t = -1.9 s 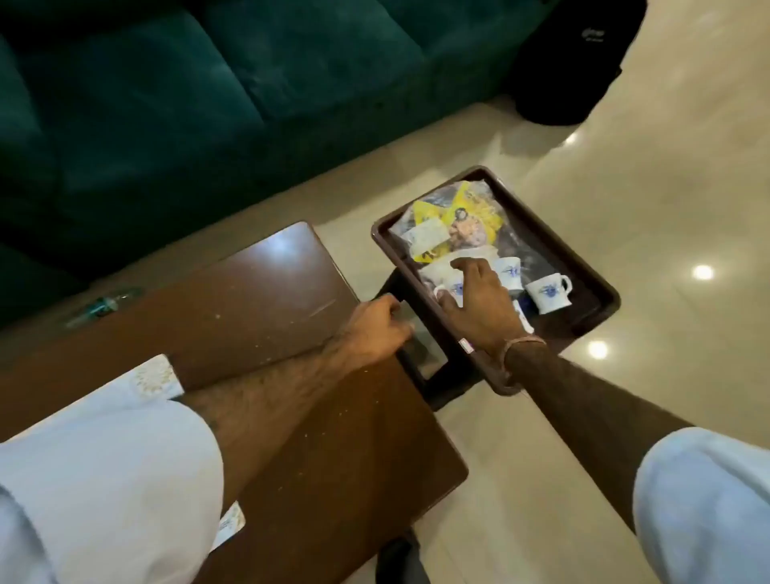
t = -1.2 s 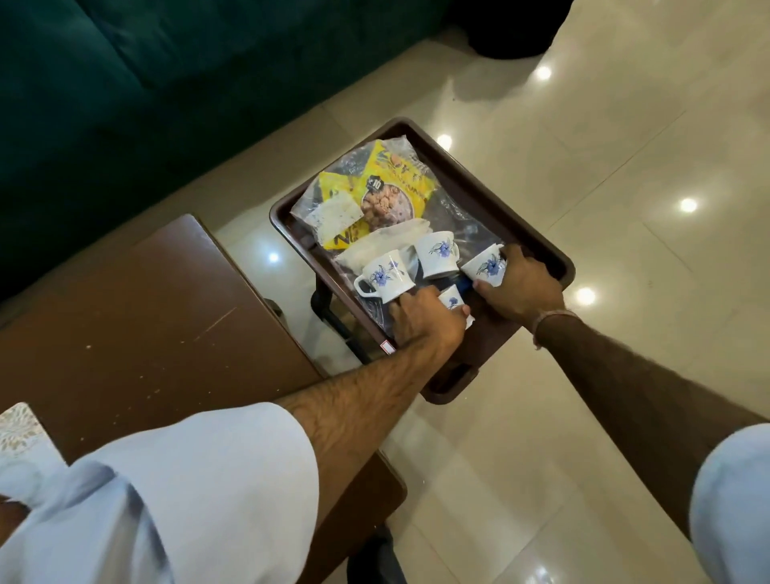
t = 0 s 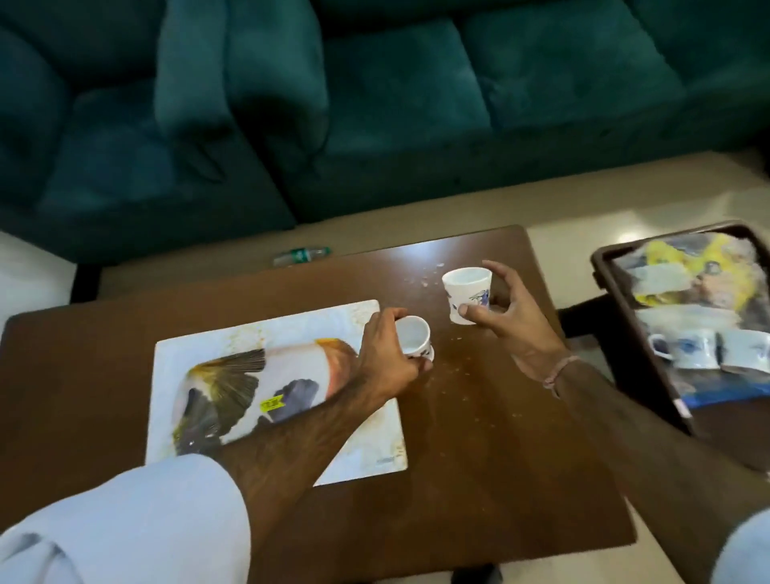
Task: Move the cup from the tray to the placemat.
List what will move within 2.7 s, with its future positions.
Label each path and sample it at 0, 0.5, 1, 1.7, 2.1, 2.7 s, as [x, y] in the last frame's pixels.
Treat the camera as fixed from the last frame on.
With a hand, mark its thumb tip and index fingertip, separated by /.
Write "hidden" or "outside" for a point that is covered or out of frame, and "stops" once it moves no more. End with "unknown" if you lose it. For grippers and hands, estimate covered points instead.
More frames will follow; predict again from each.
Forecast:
white cup with blue flowers: [467, 295] [281, 341] [238, 372] stops
white cup with blue flowers: [413, 338] [263, 390] [238, 417] stops
left hand: [434, 360]/[407, 311] [288, 401]/[261, 367] [262, 434]/[222, 388] [264, 391]/[236, 363] [441, 322]/[428, 302] [717, 354]/[687, 321]
right hand: [460, 312]/[477, 267] [278, 364]/[287, 331] [251, 391]/[244, 356] [294, 367]/[285, 328] [455, 306]/[465, 271] [747, 332]/outside

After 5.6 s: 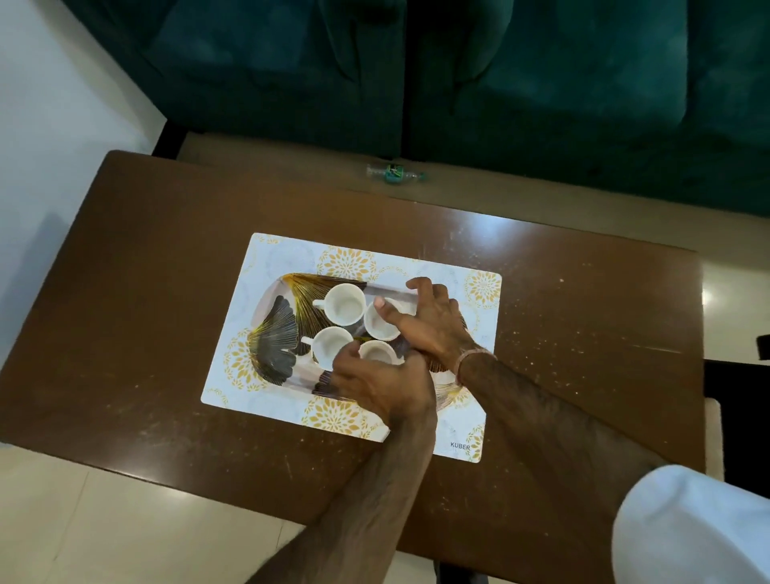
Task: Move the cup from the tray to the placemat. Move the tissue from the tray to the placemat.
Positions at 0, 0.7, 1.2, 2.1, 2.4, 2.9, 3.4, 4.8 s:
white tissue: outside outside outside outside outside outside outside [505, 393]
left hand: [407, 351]/[356, 347] [686, 362]/[673, 300] outside outside outside outside outside [497, 402]/[471, 392]
right hand: [378, 298]/[405, 286] [727, 336]/[728, 314] outside outside outside unknown

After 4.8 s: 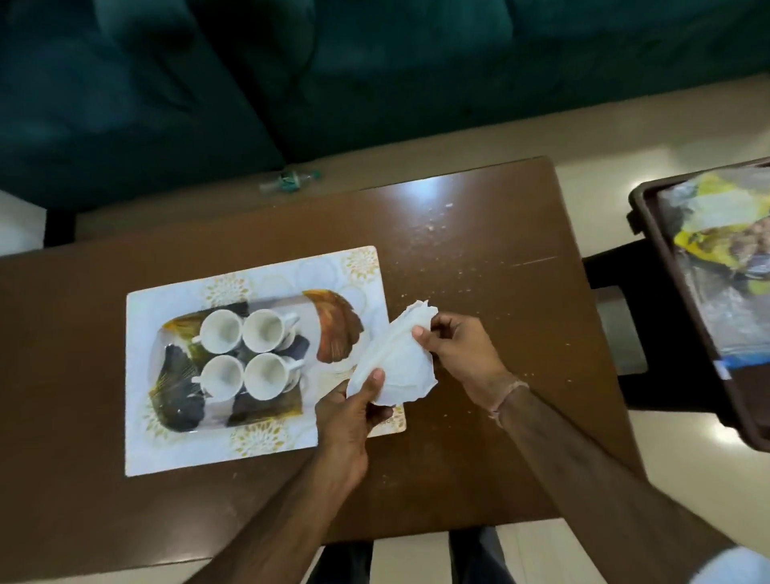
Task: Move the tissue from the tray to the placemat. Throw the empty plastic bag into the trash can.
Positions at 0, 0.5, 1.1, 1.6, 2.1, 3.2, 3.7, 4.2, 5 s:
white tissue: [396, 358] [323, 375] [328, 350] stops
clear plastic zip bag: [728, 265] [728, 265] [728, 265] [728, 265] [746, 260] outside [693, 273] [735, 276] [611, 229]
yellow Zoff snack bag: [748, 235] [748, 235] [748, 235] [748, 235] [748, 235] [748, 235] outside outside outside
yellow Zoff snack bag: [704, 229] [704, 229] [704, 229] [704, 229] [704, 229] [704, 229] [741, 238] outside outside
left hand: [380, 370]/[367, 369] [302, 387]/[308, 426] [442, 330]/[435, 354] [727, 283]/[712, 285] outside outside [723, 172]/[709, 157] [720, 192]/[722, 188] [609, 189]/[642, 176]
right hand: [415, 329]/[413, 331] [339, 349]/[349, 338] [452, 298]/[462, 295] [741, 276]/[736, 274] outside unknown

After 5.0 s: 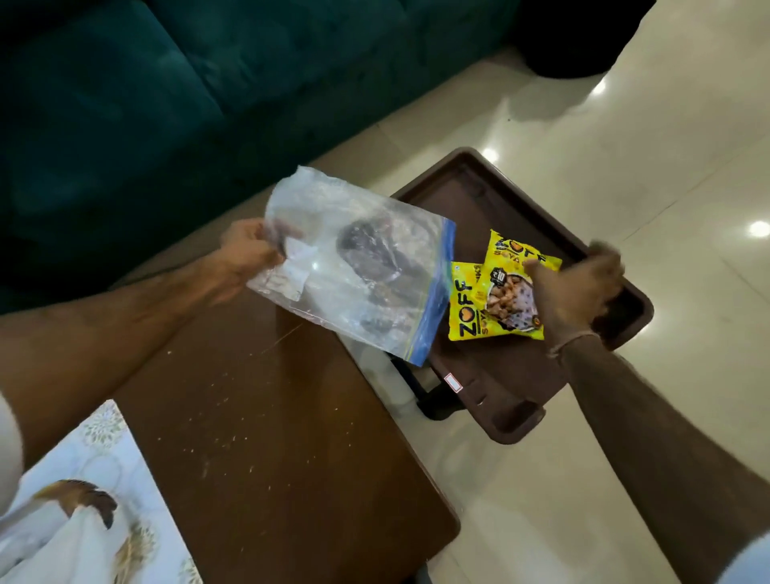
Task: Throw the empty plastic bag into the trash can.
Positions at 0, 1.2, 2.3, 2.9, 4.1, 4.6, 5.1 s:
clear plastic zip bag: [359, 265] [290, 172] hidden hidden outside outside outside
left hand: [280, 263]/[300, 242] [102, 158]/[33, 130] unknown
right hand: [526, 265]/[575, 253] [341, 49]/[329, 20] unknown

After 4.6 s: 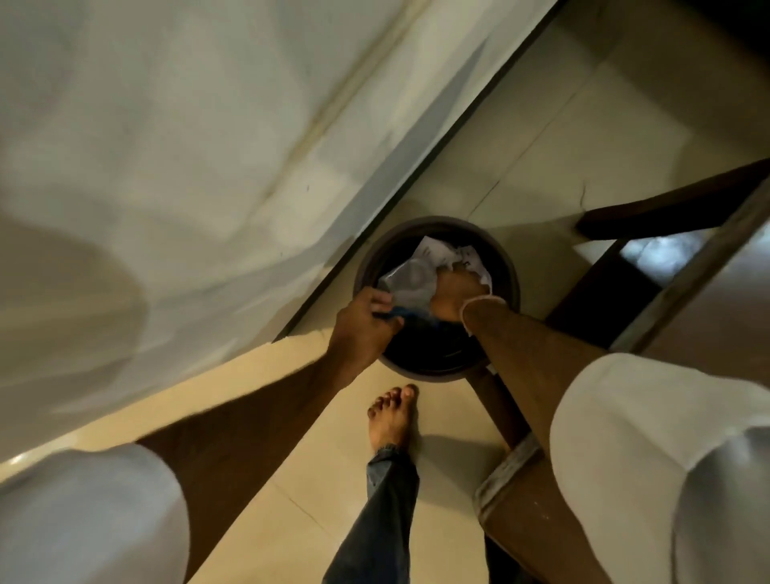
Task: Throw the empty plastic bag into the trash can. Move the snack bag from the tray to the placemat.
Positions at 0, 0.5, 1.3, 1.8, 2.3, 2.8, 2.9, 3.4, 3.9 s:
clear plastic zip bag: [411, 289] [505, 297] hidden hidden hidden hidden hidden hidden hidden
left hand: [402, 323]/[394, 300] [447, 338]/[458, 302] unknown
right hand: [425, 295]/[441, 270] [582, 233]/[575, 203] unknown

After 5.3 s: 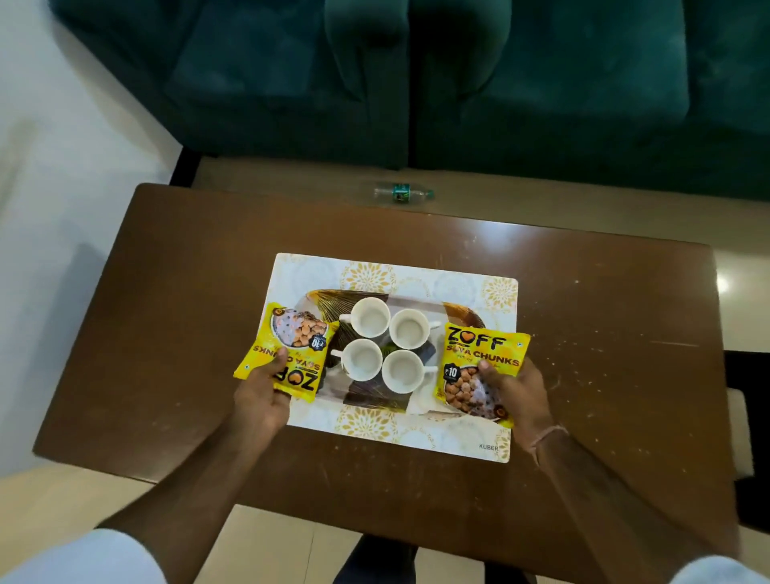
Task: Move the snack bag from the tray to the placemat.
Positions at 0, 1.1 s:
yellow Zoff snack bag: [290, 350] [307, 350]
left hand: [291, 350]/[288, 346] [315, 358]/[266, 374]
right hand: [480, 367]/[487, 354] [463, 358]/[497, 351]

